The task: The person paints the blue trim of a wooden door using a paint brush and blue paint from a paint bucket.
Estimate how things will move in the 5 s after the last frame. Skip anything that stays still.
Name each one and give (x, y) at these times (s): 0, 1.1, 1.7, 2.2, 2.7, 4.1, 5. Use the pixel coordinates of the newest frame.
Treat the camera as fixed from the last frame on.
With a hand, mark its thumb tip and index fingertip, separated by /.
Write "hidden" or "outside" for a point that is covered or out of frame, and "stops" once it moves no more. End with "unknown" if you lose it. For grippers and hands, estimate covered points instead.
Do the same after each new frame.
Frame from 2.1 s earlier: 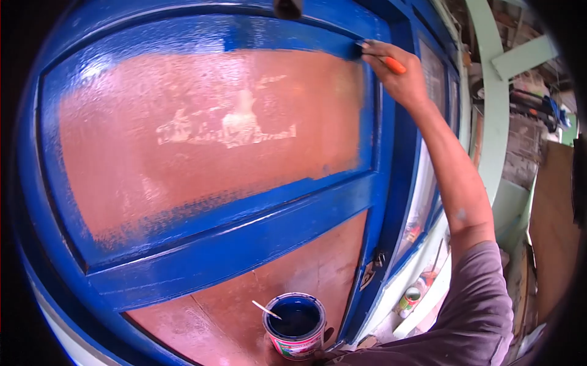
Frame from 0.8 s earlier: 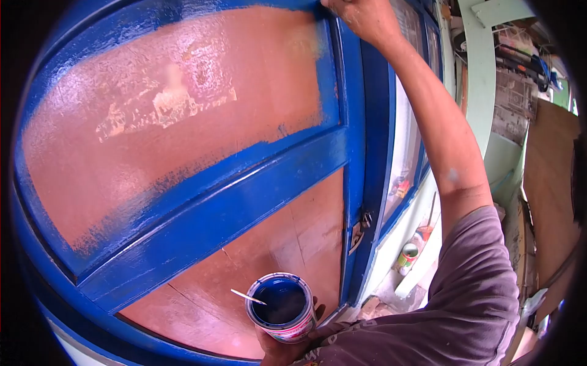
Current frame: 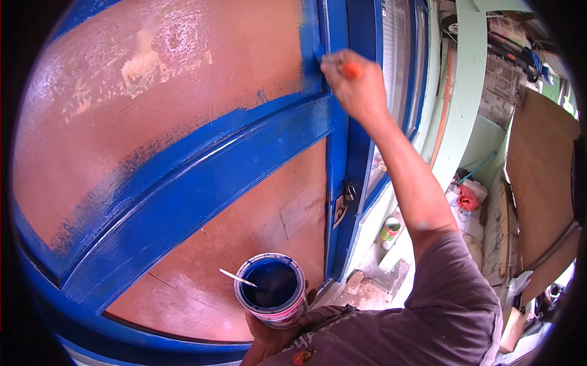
orange-handled paint brush: (338, 66) (349, 176) (341, 203) (267, 268) (259, 272) (311, 121) outside
can of blue paint with stirring stick: (271, 289) (257, 305) (273, 304) (281, 297) (283, 299) (279, 277) (273, 292)
left hand: (243, 293)/(287, 280) (231, 306)/(278, 294) (267, 322)/(293, 302) (253, 310)/(277, 290) (249, 312)/(276, 290) (245, 313)/(301, 259) (235, 307)/(293, 278)
right hand: (326, 63)/(330, 61) (350, 162)/(351, 153) (361, 171)/(352, 170) (261, 253)/(263, 246) (256, 284)/(252, 276) (340, 84)/(304, 102) outside

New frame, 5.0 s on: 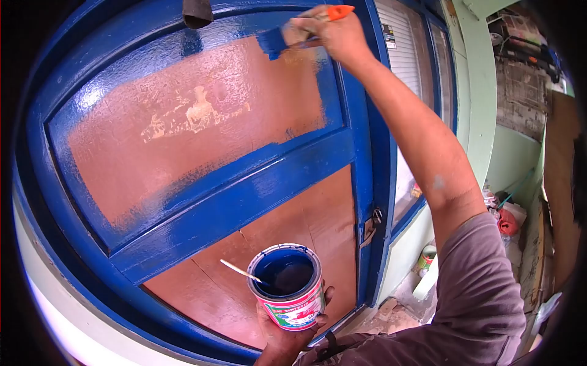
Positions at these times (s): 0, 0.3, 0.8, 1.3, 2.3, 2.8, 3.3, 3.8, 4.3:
orange-handled paint brush: (305, 28) (327, 24) (271, 18) (265, 24) (340, 41) (335, 42) (341, 59) (317, 65) (271, 61)
can of blue paint with stirring stick: (287, 285) (279, 289) (282, 293) (281, 293) (284, 298) (279, 300) (286, 298) (288, 299) (284, 302)
left hand: (255, 292)/(306, 276) (248, 297)/(296, 282) (254, 298)/(297, 285) (255, 298)/(296, 285) (261, 301)/(298, 291) (259, 306)/(293, 294) (268, 310)/(298, 291) (264, 305)/(299, 292) (258, 307)/(294, 295)
right hand: (300, 20)/(304, 21) (315, 20)/(317, 20) (266, 12)/(269, 17) (253, 22)/(257, 26) (325, 39)/(327, 39) (317, 41)/(321, 41) (327, 55)/(329, 57) (306, 60)/(306, 60) (261, 59)/(264, 56)

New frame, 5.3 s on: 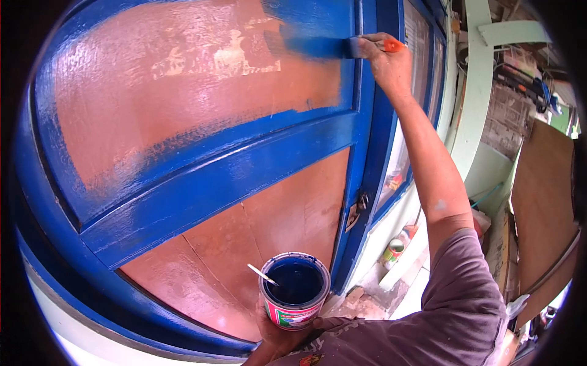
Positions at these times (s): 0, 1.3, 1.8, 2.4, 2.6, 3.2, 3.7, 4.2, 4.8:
orange-handled paint brush: (371, 46) (341, 27) (275, 12) (264, 5) (327, 10) (345, 13) (304, 11) (244, 9) (399, 105)
can of blue paint with stirring stick: (294, 288) (292, 285) (292, 281) (291, 280) (291, 281) (291, 280) (295, 278) (291, 277) (290, 276)
left hand: (264, 292)/(300, 280) (253, 287)/(293, 275) (255, 283)/(294, 273) (256, 283)/(294, 274) (256, 283)/(292, 273) (254, 283)/(293, 274) (260, 281)/(300, 271) (254, 281)/(294, 270) (260, 277)/(301, 264)
right hand: (357, 39)/(356, 40) (326, 21)/(326, 23) (263, 13)/(263, 7) (254, 11)/(254, 3) (308, 13)/(311, 5) (330, 12)/(336, 8) (299, 3)/(302, 2) outside (405, 99)/(402, 97)

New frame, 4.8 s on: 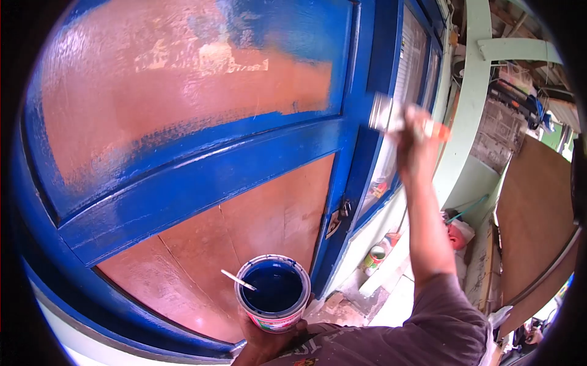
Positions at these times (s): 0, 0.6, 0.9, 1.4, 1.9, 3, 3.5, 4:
orange-handled paint brush: (401, 119) (326, 264) (316, 271) (268, 291) (229, 280) (204, 313) (260, 256) (332, 120)
can of blue paint with stirring stick: (272, 292) (272, 313) (252, 322) (210, 333) (223, 326) (232, 320) (227, 305) (258, 284)
left hand: (241, 293)/(284, 280) (261, 313)/(282, 292) (230, 326)/(264, 304) (182, 328)/(231, 320) (191, 330)/(231, 317) (191, 321)/(230, 312) (189, 310)/(249, 292) (228, 289)/(286, 273)
right hand: (408, 113)/(404, 110) (337, 256)/(329, 259) (328, 261)/(321, 265) (285, 279)/(277, 278) (224, 263)/(226, 250) (189, 321)/(186, 308) (287, 228)/(266, 226) (350, 112)/(343, 109)

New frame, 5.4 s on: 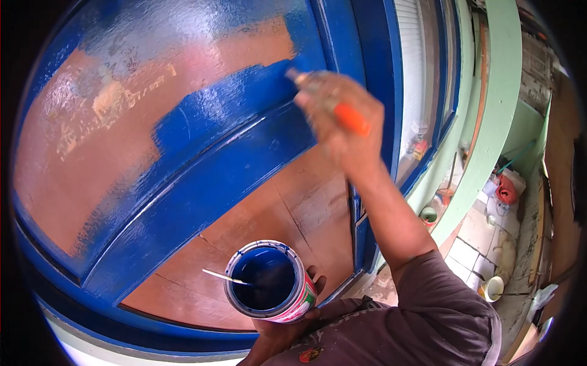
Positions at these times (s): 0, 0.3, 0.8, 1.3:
orange-handled paint brush: (323, 96) (340, 83) (349, 81) (228, 100)
can of blue paint with stirring stick: (269, 281) (267, 278) (261, 279) (256, 283)
left hand: (246, 285)/(295, 266) (243, 281)/(294, 262) (232, 281)/(287, 265) (227, 283)/(279, 267)
right hand: (299, 102)/(304, 96) (320, 86)/(327, 78) (329, 73)/(331, 70) (208, 102)/(214, 91)

